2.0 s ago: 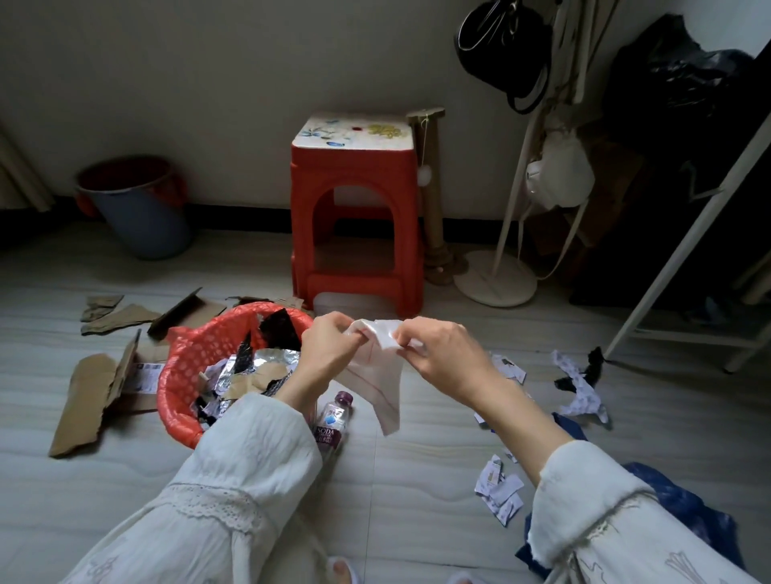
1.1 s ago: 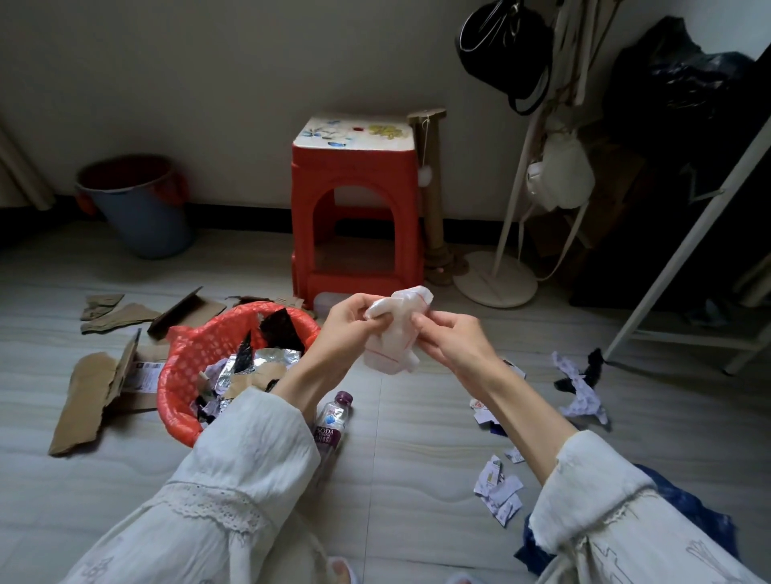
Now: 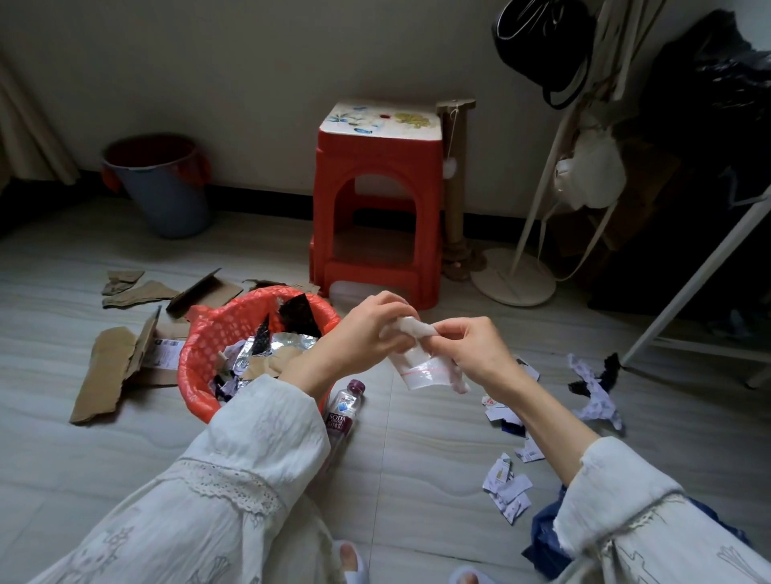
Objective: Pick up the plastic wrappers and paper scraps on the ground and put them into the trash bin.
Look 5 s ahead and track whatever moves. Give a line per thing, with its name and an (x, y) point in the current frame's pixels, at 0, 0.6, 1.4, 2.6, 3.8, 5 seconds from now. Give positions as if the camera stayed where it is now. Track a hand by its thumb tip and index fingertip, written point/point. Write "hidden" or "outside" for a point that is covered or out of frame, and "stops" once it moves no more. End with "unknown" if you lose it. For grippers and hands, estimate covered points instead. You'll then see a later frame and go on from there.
translucent plastic wrapper: (424, 355) (428, 331) (438, 308) (296, 338) hidden hidden
left hand: (413, 338)/(418, 317) (403, 305)/(395, 306) (432, 328)/(427, 303) (281, 346)/(279, 349) (279, 339)/(291, 336) (249, 334)/(281, 306)
right hand: (421, 342)/(414, 339) (440, 315)/(429, 331) (456, 322)/(448, 318) (331, 350)/(326, 314) (332, 352)/(323, 316) (348, 346)/(339, 314)

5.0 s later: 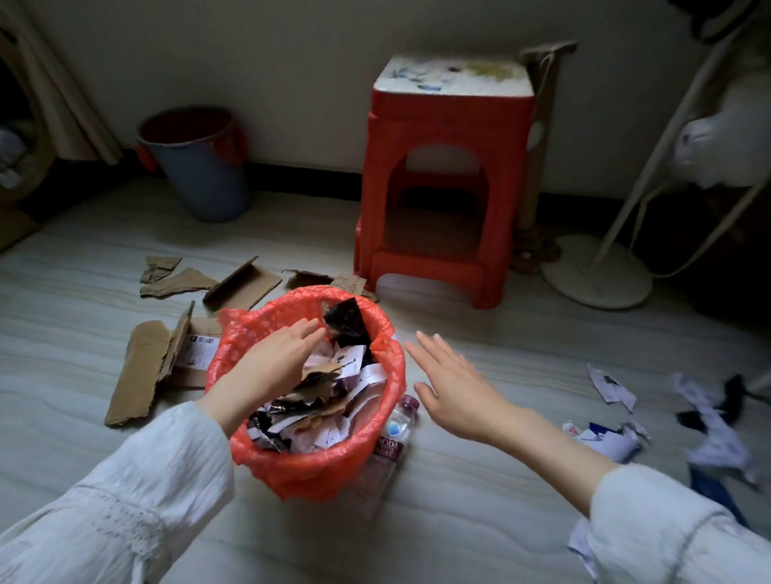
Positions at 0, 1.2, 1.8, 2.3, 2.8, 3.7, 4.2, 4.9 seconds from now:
bunch of torn white paper scraps: (583, 544) (583, 544) (533, 510) (542, 520) (518, 503) (310, 338) (314, 362) (314, 362)
white printed paper scrap: (639, 496) (639, 496) (615, 503) (606, 541) (612, 532) (384, 350) (374, 378) (374, 378)
tiny white paper scrap: hidden hidden hidden hidden (479, 531) (479, 531) (479, 531) (498, 545)
left hand: (288, 351)/(327, 314) (606, 573)/(634, 561) (518, 539)/(532, 519) (544, 524)/(554, 483) (528, 496)/(533, 493) (319, 351)/(299, 328) (367, 369)/(375, 348) (510, 535)/(469, 500)
right hand: (415, 378)/(402, 332) (661, 515)/(652, 482) (639, 555)/(622, 533) (610, 538)/(604, 507) (615, 523)/(607, 496) (383, 330)/(389, 330) (447, 375)/(444, 370) (583, 517)/(574, 515)

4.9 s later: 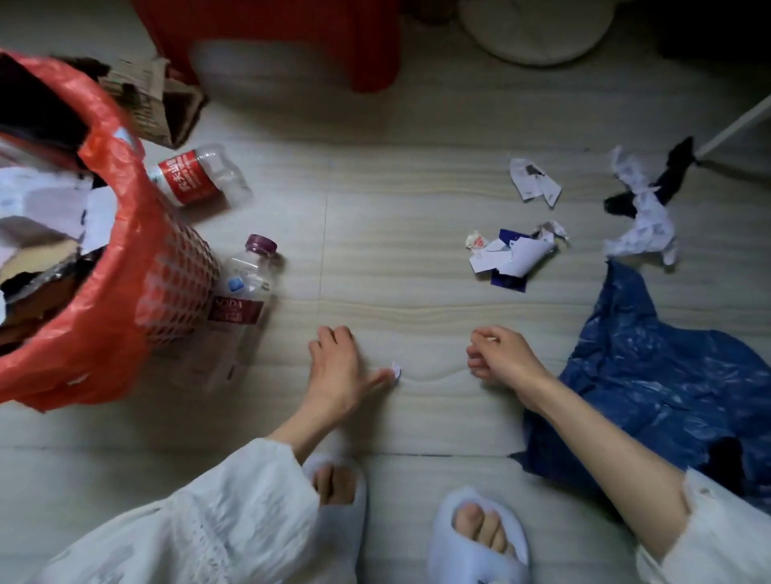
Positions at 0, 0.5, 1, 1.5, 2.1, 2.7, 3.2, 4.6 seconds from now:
pile of folded white paper pieces: (516, 254) (506, 253) (497, 273) (397, 188) (5, 236) (56, 226) hidden hidden
blue card tag: (511, 264) (511, 264) (511, 264) (511, 264) (511, 264) (511, 264) (496, 283) (445, 260)
torn white paper label: (535, 182) (535, 182) (535, 182) (535, 182) (535, 182) (535, 182) (535, 182) (612, 220)
tiny white paper scrap: (395, 372) (369, 343) (336, 304) (292, 253) hidden hidden hidden hidden
small red and white crumpled wrapper: (476, 241) (476, 241) (476, 241) (476, 241) (476, 241) (476, 241) (476, 241) (437, 271)
left hand: (391, 370)/(347, 343) (381, 362)/(390, 357) (379, 360)/(382, 358) (294, 252)/(296, 248) outside (388, 282)/(423, 266) (475, 315)/(514, 300) (439, 267)/(433, 249)
right hand: (472, 337)/(465, 336) (482, 275)/(501, 228) (493, 316)/(482, 298) (402, 218)/(384, 203) (12, 277)/outside (473, 280)/(469, 242) (544, 258)/(542, 225) (627, 230)/(631, 230)

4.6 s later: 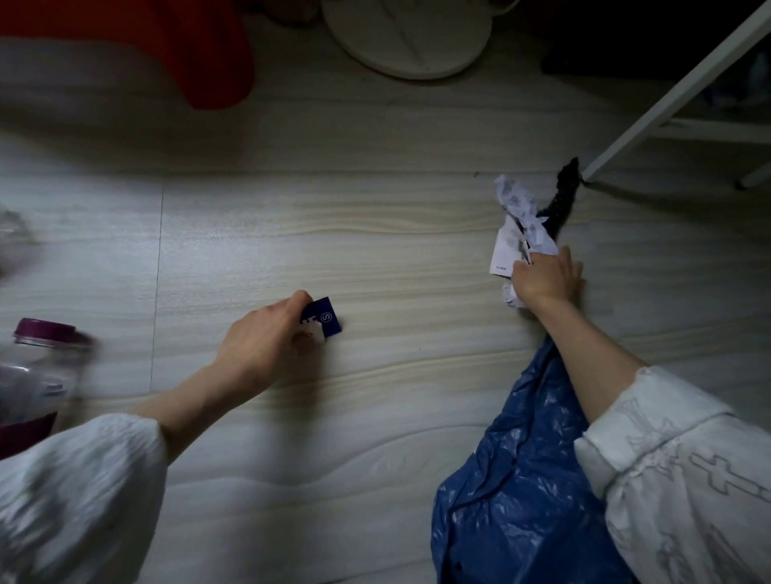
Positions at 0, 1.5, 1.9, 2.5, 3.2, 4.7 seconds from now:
blue card tag: (320, 318) outside outside stops
torn white paper label: (510, 249) hidden outside outside hidden hidden
crumpled white paper strip: (530, 231) outside outside stops
black bubble wrap strip: (560, 202) (214, 299) (214, 299) (214, 299) (231, 359) hidden

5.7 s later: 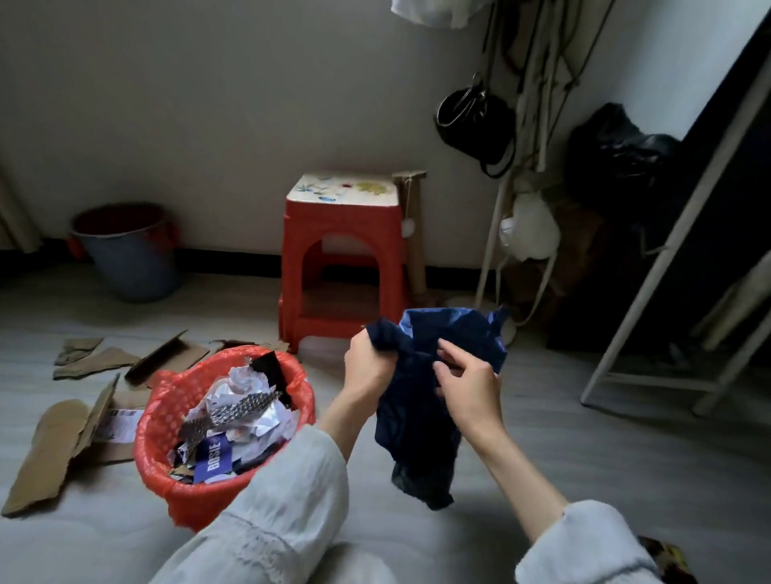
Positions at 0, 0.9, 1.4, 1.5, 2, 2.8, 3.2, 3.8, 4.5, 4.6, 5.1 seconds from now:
blue plastic mailer bag: (428, 391) (521, 381) (458, 394) (453, 379) (472, 366) (469, 336) (440, 330) (466, 383) (454, 382) (452, 387) (443, 357)
left hand: (394, 353)/(405, 340) (492, 403)/(498, 369) (436, 381)/(463, 349) (434, 375)/(460, 359) (455, 381)/(439, 341) (467, 397)/(480, 338) (427, 369)/(429, 341) (431, 401)/(451, 405) (420, 401)/(449, 357) (416, 396)/(447, 371) (418, 373)/(424, 336)
right hand: (439, 359)/(440, 334) (524, 372)/(513, 353) (490, 362)/(495, 314) (472, 382)/(483, 321) (487, 365)/(471, 348) (512, 370)/(491, 350) (478, 367)/(460, 346) (490, 398)/(465, 358) (477, 379)/(467, 364) (480, 382)/(467, 340) (468, 376)/(474, 363)

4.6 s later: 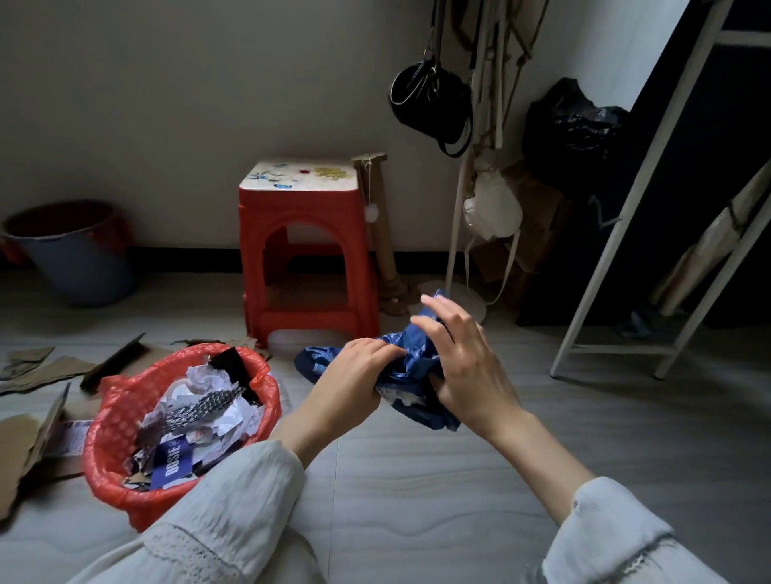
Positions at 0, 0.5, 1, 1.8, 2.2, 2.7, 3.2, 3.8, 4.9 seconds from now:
blue plastic mailer bag: (405, 370) (395, 341) (374, 314) (166, 388) (198, 421) (196, 419) (195, 421) (198, 432) (251, 420)
left hand: (370, 382)/(400, 355) (371, 359)/(376, 320) (373, 316)/(364, 301) (173, 397)/(181, 368) (235, 439)/(226, 421) (232, 446)/(224, 414) (235, 424)/(227, 396) (236, 438)/(235, 407) (500, 439)/(510, 426)
right hand: (432, 363)/(415, 321) (422, 358)/(426, 344) (400, 361)/(381, 316) (256, 396)/(247, 371) (251, 413)/(254, 380) (251, 413)/(256, 382) (251, 414)/(245, 396) (249, 416)/(244, 391) (611, 444)/(600, 439)

